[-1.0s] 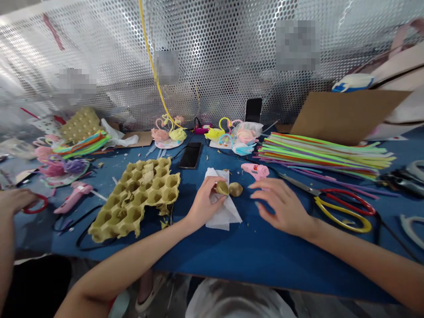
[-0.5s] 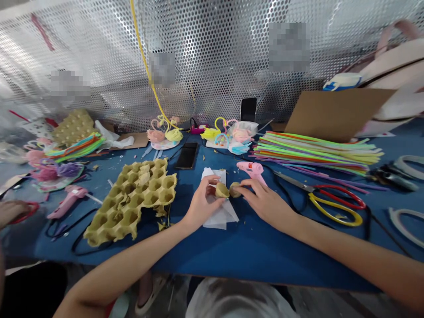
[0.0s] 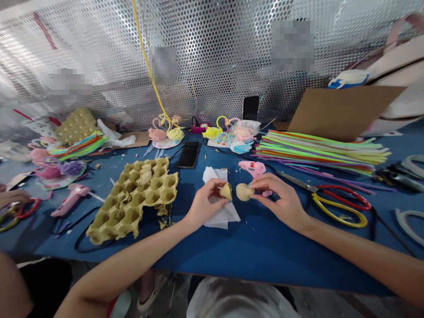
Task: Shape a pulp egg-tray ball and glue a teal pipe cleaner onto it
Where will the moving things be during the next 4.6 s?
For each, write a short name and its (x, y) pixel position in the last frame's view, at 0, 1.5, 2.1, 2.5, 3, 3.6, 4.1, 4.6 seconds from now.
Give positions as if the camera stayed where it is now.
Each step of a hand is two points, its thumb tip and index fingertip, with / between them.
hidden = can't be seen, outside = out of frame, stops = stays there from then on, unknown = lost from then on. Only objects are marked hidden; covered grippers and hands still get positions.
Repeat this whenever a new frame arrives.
pulp egg-tray cup: (226, 191) (233, 198) (232, 199) (227, 192) (219, 186) stops
pulp egg-tray cup: (244, 192) (242, 200) (241, 200) (237, 193) (244, 194) stops
left hand: (229, 201)/(227, 186) (237, 206)/(233, 190) (237, 204)/(234, 198) (233, 200)/(227, 187) (225, 192)/(221, 180) stops
right hand: (252, 195)/(250, 190) (249, 202)/(247, 194) (246, 204)/(245, 197) (249, 196)/(252, 184) (255, 186)/(258, 178) (258, 182)/(263, 180) (255, 182)/(259, 176) (258, 179)/(259, 177)

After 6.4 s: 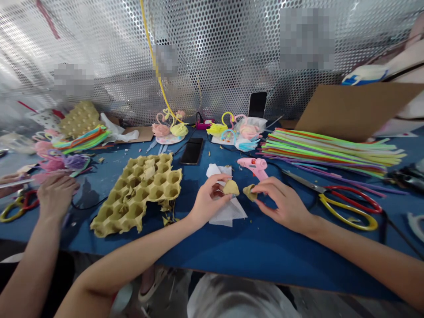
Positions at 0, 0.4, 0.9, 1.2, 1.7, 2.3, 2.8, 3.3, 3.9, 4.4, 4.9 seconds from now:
pulp egg-tray cup: (231, 188) (234, 191) (229, 185) (224, 180) (225, 180) (225, 181) (231, 186) (234, 188) (236, 194) stops
pulp egg-tray cup: (250, 192) (250, 191) (250, 193) (252, 193) (251, 206) (251, 211) (249, 214) (249, 194) (246, 195) stops
left hand: (234, 195)/(231, 180) (237, 199)/(236, 185) (232, 190)/(231, 176) (225, 183)/(223, 168) (225, 184)/(225, 168) (229, 187)/(227, 174) (234, 194)/(235, 179) (235, 197)/(237, 180) (240, 204)/(242, 186) (239, 206)/(242, 188) (242, 209)/(241, 189)
right hand: (258, 198)/(252, 193) (255, 202)/(241, 193) (260, 197)/(246, 191) (259, 193)/(249, 191) (255, 203)/(246, 204) (256, 217)/(248, 209) (254, 220)/(246, 210) (264, 199)/(254, 194) (262, 201)/(251, 200) stops

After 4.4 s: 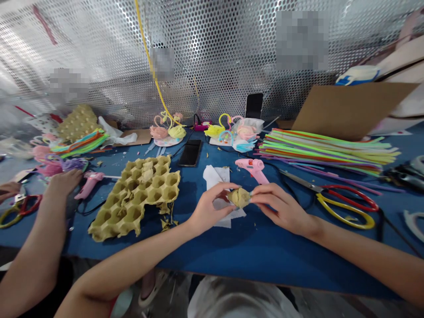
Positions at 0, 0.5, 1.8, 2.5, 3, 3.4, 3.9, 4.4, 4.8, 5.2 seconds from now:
pulp egg-tray cup: (234, 197) (234, 199) (237, 200) (236, 201) (242, 210) (245, 214) (245, 214) (244, 212) stops
pulp egg-tray cup: (243, 198) (243, 200) (248, 203) (246, 200) (254, 200) (257, 202) (258, 204) (257, 201) (258, 210) (258, 209)
left hand: (237, 207)/(239, 189) (239, 210)/(239, 190) (241, 208)/(238, 202) (241, 209)/(237, 194) (245, 219)/(243, 203) (246, 225)/(245, 206) (246, 226)/(245, 206) (245, 223)/(243, 203) stops
right hand: (259, 202)/(249, 202) (258, 203)/(249, 203) (255, 205)/(251, 198) (251, 208)/(247, 193) (256, 197)/(249, 191) (253, 198)/(249, 197) (253, 199)/(252, 201) (255, 198)/(248, 196) (253, 203)/(250, 208) (257, 202)/(247, 205)

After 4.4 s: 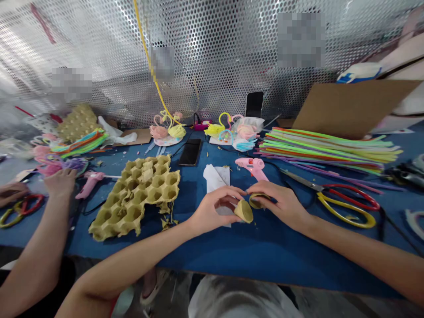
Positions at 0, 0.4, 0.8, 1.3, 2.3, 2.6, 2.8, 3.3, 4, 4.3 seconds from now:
pulp egg-tray cup: (244, 211) (244, 212) (244, 210) (242, 208) (232, 189) (232, 189) (231, 187) (228, 184) (229, 184) (225, 180)
pulp egg-tray cup: (258, 201) (258, 209) (258, 208) (257, 209) (247, 200) (244, 198) (241, 193) stops
pink hot glue gun: (252, 165) (252, 165) (252, 165) (252, 165) (252, 165) (252, 165) (252, 165) (253, 167) (256, 168) (261, 170)
left hand: (245, 223)/(244, 203) (245, 226)/(245, 203) (244, 223)/(244, 202) (241, 221)/(241, 198) (233, 198)/(227, 183) (232, 199)/(226, 183) (231, 196)/(225, 183) (230, 194)/(222, 178) (231, 194)/(224, 180) (227, 189)/(224, 178)
right hand: (255, 197)/(248, 195) (253, 202)/(250, 207) (257, 202)/(247, 204) (258, 202)/(247, 205) (255, 202)/(247, 201) (254, 207)/(248, 206) (257, 203)/(249, 203) (257, 184)/(264, 174) (262, 183)/(262, 176) (261, 181)/(263, 173)

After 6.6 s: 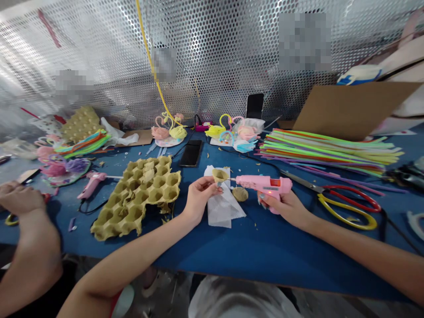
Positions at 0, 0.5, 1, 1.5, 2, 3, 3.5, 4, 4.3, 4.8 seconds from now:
right hand: (259, 194)/(260, 199) (259, 194)/(260, 200) (259, 194)/(261, 200) (259, 194)/(262, 200) (260, 193)/(264, 203) stops

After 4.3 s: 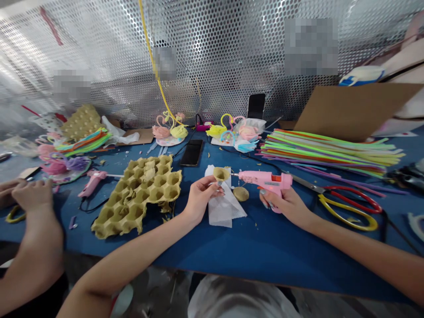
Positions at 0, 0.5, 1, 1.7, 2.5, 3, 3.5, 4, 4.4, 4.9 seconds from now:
left hand: (221, 182)/(221, 180) (221, 182)/(221, 179) (223, 182)/(224, 181) (222, 182)/(219, 167) (223, 183)/(218, 169) (223, 182)/(219, 168) (222, 183)/(220, 170) (223, 185)/(220, 168) (222, 183)/(219, 171) (222, 182)/(218, 171)

